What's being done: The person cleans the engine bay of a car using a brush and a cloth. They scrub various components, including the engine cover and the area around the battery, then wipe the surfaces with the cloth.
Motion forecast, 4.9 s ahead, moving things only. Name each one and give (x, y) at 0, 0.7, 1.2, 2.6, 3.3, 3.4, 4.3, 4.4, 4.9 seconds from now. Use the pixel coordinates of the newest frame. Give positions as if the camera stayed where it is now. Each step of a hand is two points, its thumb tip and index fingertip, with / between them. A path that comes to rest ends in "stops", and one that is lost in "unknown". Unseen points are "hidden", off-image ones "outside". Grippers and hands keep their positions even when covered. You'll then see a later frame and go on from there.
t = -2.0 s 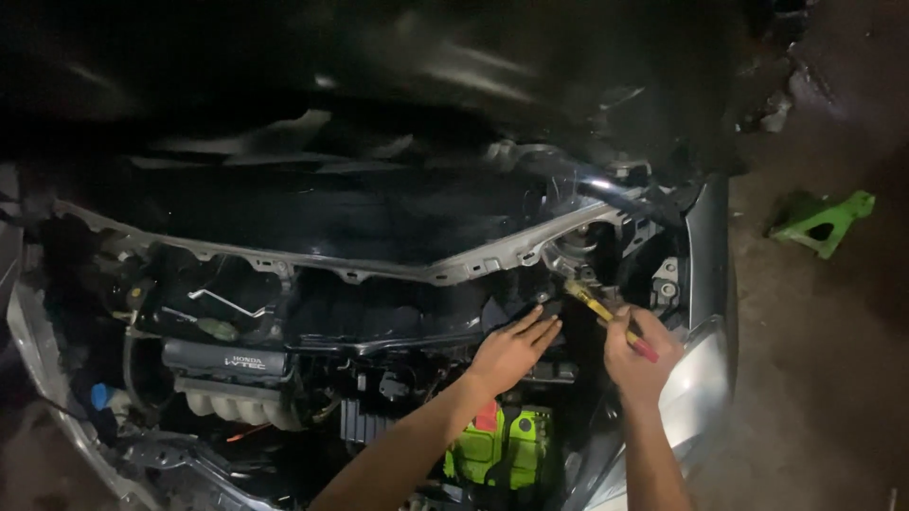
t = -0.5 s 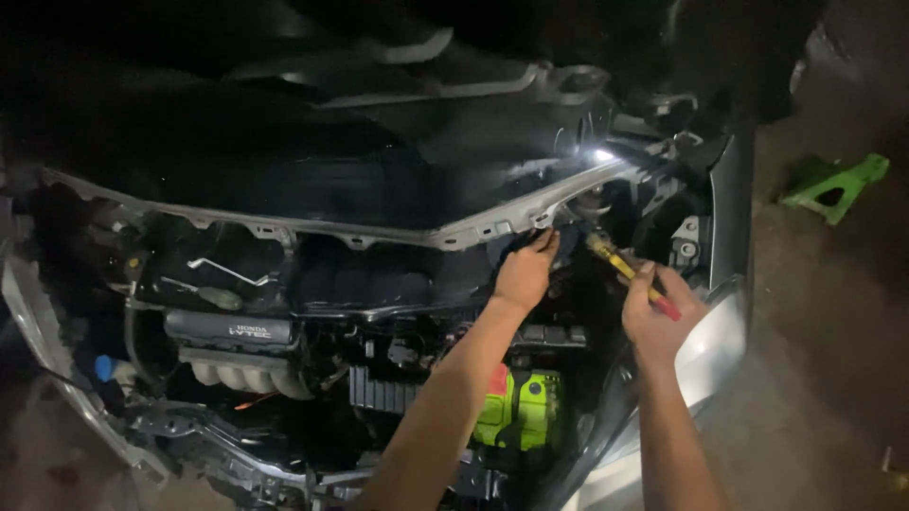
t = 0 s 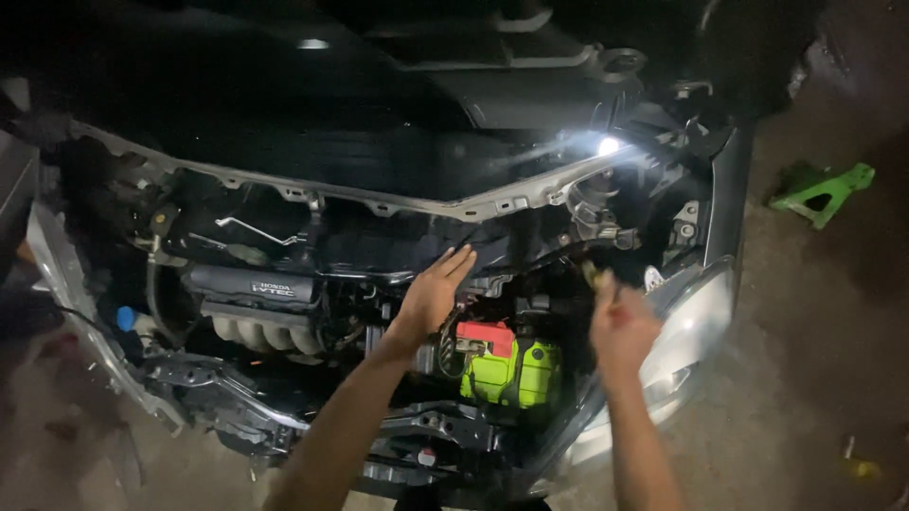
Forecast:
yellow paintbrush with red tip: (599, 284) (550, 337) (576, 320) (538, 312) (599, 389) (611, 396) (616, 394) (619, 407) (615, 393)
dark blue cloth: (462, 255) (440, 259) (441, 261) (434, 267) (537, 291) (540, 292) (535, 288) (537, 291) (542, 292)
left hand: (456, 299)/(476, 253) (448, 289)/(458, 260) (449, 285)/(459, 260) (448, 286)/(460, 263) (524, 325)/(534, 289) (522, 334)/(535, 300) (567, 314)/(573, 290) (563, 319)/(571, 296) (566, 318)/(580, 288)
right hand: (610, 279)/(608, 300) (568, 319)/(557, 340) (579, 295)/(578, 326) (536, 294)/(538, 330) (613, 367)/(598, 375) (630, 374)/(608, 383) (635, 375)/(609, 389) (640, 380)/(615, 390) (640, 369)/(610, 382)

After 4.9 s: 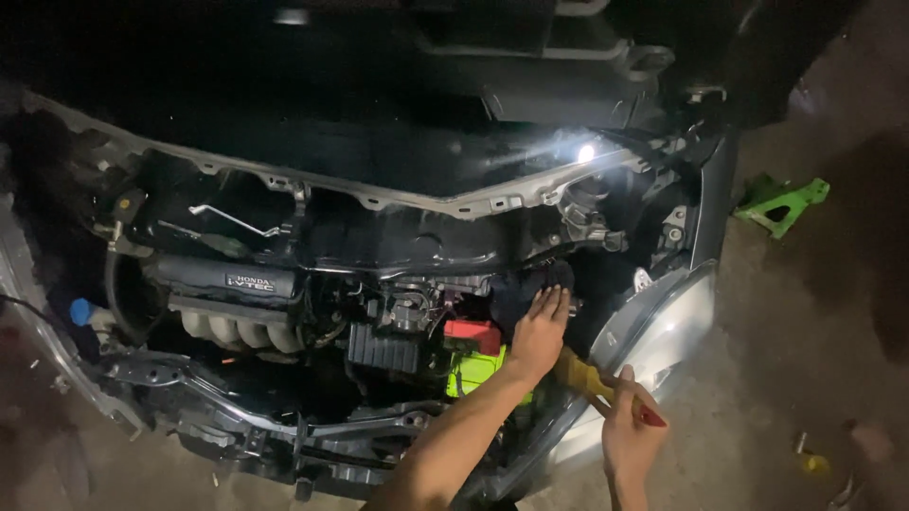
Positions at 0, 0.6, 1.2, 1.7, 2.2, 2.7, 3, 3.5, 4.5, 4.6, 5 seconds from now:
yellow paintbrush with red tip: (604, 389) (631, 395) (629, 392) (628, 392) (645, 376) (625, 367) (611, 320) (565, 328) (499, 342) (485, 349) (465, 329)
dark blue cloth: (528, 290) (552, 284) (549, 290) (562, 293) (550, 297) (546, 295) (518, 299) (454, 323) (417, 349) (414, 354) (405, 364)
left hand: (552, 315)/(566, 286) (581, 318)/(581, 290) (587, 302)/(585, 287) (571, 311)/(583, 296) (533, 330)/(554, 311) (536, 333)/(553, 308) (529, 338)/(538, 325) (445, 350)/(440, 330) (413, 361)/(407, 356) (411, 366)/(405, 362) (398, 388)/(393, 383)
right hand: (629, 366)/(598, 379) (662, 383)/(630, 385) (661, 377)/(630, 380) (659, 380)/(633, 380) (674, 363)/(643, 366) (652, 353)/(627, 356) (625, 307)/(611, 306) (567, 315)/(561, 339) (497, 328)/(501, 348) (485, 326)/(495, 353) (467, 314)/(470, 320)

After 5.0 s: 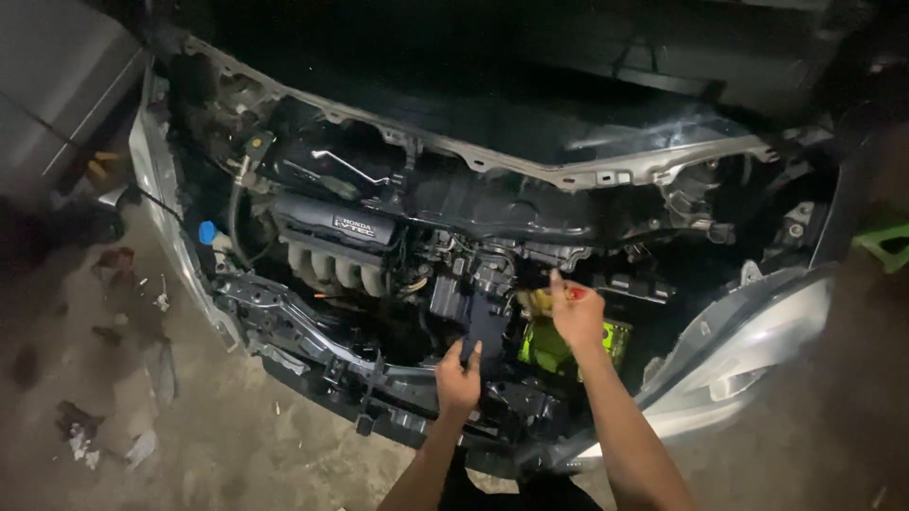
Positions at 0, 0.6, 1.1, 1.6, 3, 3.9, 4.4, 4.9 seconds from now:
yellow paintbrush with red tip: (547, 299) (600, 326) (633, 374) (618, 361) (655, 399) (657, 385) (649, 373) (677, 409)
dark blue cloth: (486, 322) (497, 290) (575, 290) (561, 303) (560, 300) (562, 293) (557, 298) (571, 310)
left hand: (478, 342)/(471, 338) (497, 306)/(490, 300) (565, 325)/(573, 299) (561, 347)/(578, 320) (563, 327)/(562, 297) (580, 304)/(569, 301) (588, 316)/(582, 286) (572, 339)/(579, 306)
right hand: (551, 285)/(553, 293) (596, 298)/(593, 325) (639, 346)/(632, 375) (633, 336)/(622, 353) (681, 371)/(672, 375) (687, 356)/(660, 367) (679, 347)/(658, 355) (708, 378)/(681, 389)

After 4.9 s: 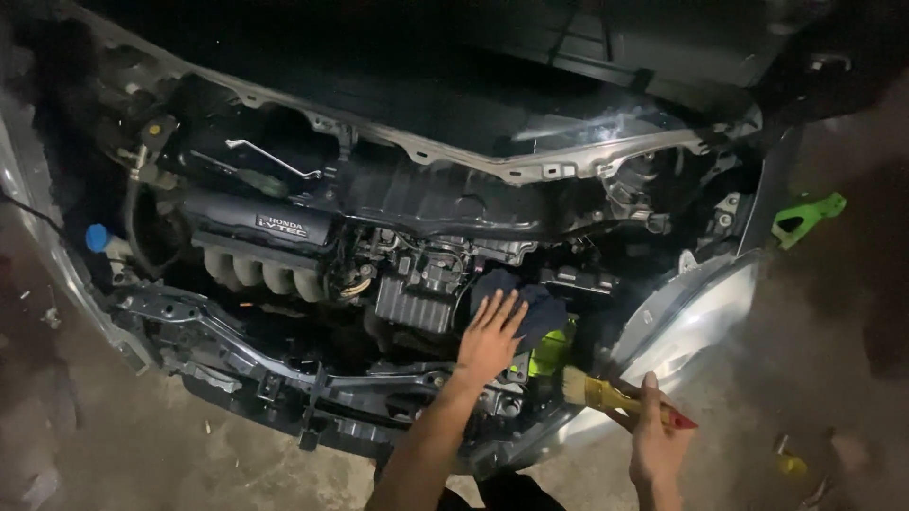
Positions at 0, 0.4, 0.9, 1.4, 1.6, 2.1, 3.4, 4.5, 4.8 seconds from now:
yellow paintbrush with red tip: (623, 402) (594, 383) (595, 384) (594, 315) (566, 311) (547, 316) (560, 327) (566, 336) (615, 368)
dark blue cloth: (518, 307) (519, 303) (523, 303) (514, 315) (509, 330) (506, 333) (501, 331) (537, 282) (591, 311)
left hand: (520, 335)/(526, 303) (508, 331)/(524, 306) (514, 329)/(528, 301) (517, 353)/(526, 314) (515, 364)/(520, 335) (505, 375)/(514, 337) (505, 372)/(513, 337) (535, 311)/(526, 293) (586, 338)/(586, 329)
right hand: (651, 370)/(626, 382) (623, 359)/(606, 362) (621, 360)/(592, 368) (575, 312)/(591, 320) (551, 316)/(564, 328) (539, 332)/(550, 341) (560, 330)/(567, 341) (569, 345)/(571, 348) (644, 364)/(627, 397)

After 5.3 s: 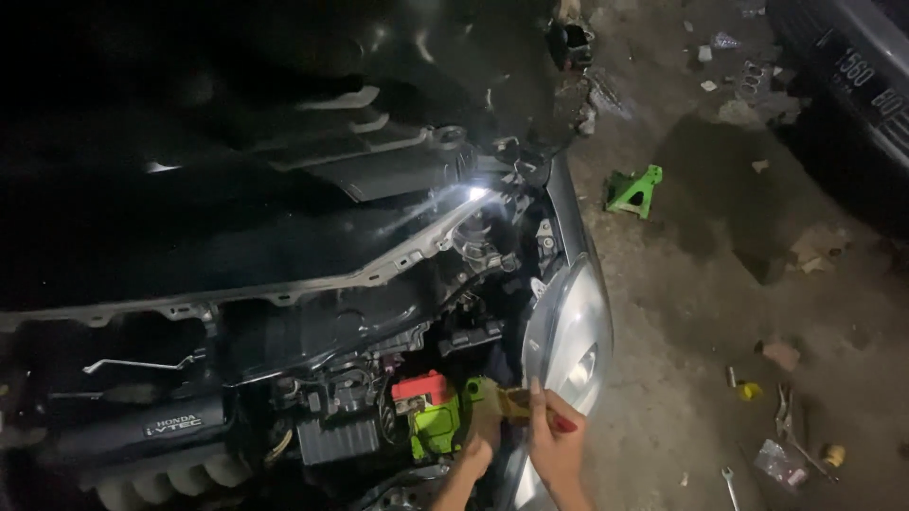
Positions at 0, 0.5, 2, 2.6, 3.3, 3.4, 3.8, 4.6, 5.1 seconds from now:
yellow paintbrush with red tip: (524, 407) (539, 410) (544, 408) (544, 416) (547, 391) (528, 392) (505, 408) (479, 416) (448, 426)
dark blue cloth: (510, 395) (510, 424) (500, 376) (497, 372) (514, 425) (517, 454) (463, 481) (429, 423) (380, 461)
left hand: (503, 410)/(509, 413) (504, 402)/(517, 413) (510, 407)/(507, 414) (508, 403)/(505, 397) (514, 464)/(502, 453) (512, 488)/(504, 473) outside (435, 450)/(421, 446) (383, 482)/(385, 483)
right hand: (536, 386)/(542, 429) (552, 387)/(537, 417) (551, 375)/(535, 403) (547, 382)/(532, 403) (552, 371)/(538, 391) (525, 373)/(524, 399) (489, 395)/(499, 422) (460, 416)/(473, 417) (430, 425)/(448, 439)

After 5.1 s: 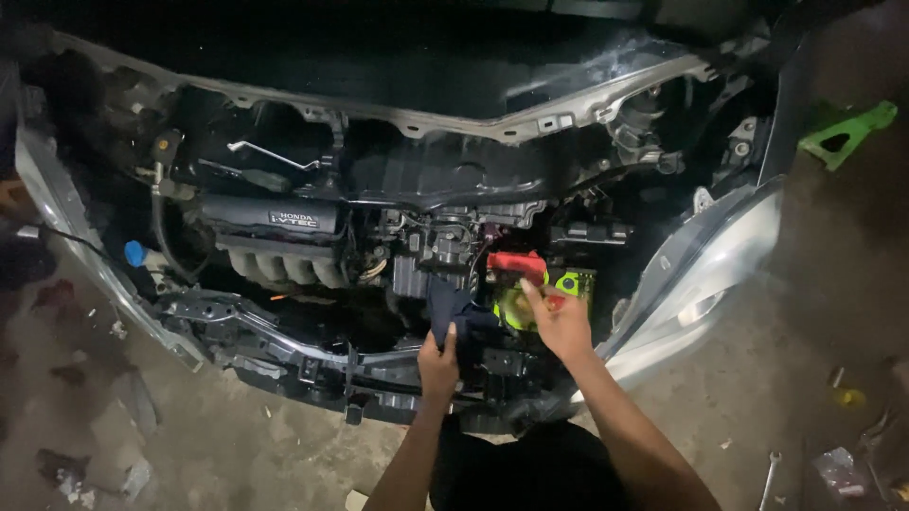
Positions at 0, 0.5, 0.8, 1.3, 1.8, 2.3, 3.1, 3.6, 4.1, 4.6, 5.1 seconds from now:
yellow paintbrush with red tip: (533, 304) (562, 323) (643, 351) (647, 329) (627, 324) (612, 334) (622, 304) (567, 369) (537, 385) (502, 377) (498, 368)
dark blue cloth: (454, 311) (480, 267) (548, 289) (554, 298) (530, 250) (512, 294) (518, 316) (450, 335) (405, 351) stops
left hand: (452, 328)/(453, 331) (504, 294)/(492, 297) (567, 326)/(563, 302) (564, 321)/(558, 306) (513, 289)/(513, 272) (525, 317)/(525, 307) (513, 345)/(515, 333) (438, 355)/(433, 332) (401, 391)/(409, 354) (399, 384)/(406, 355) (399, 379)/(414, 352)
right hand: (516, 297)/(528, 315) (565, 298)/(555, 310) (661, 312)/(646, 330) (673, 296)/(655, 317) (646, 292)/(625, 313) (637, 293)/(619, 311) (621, 300)/(618, 305) (554, 369)/(556, 377) (523, 387)/(526, 391) (502, 373)/(502, 365) (499, 365)/(507, 357)

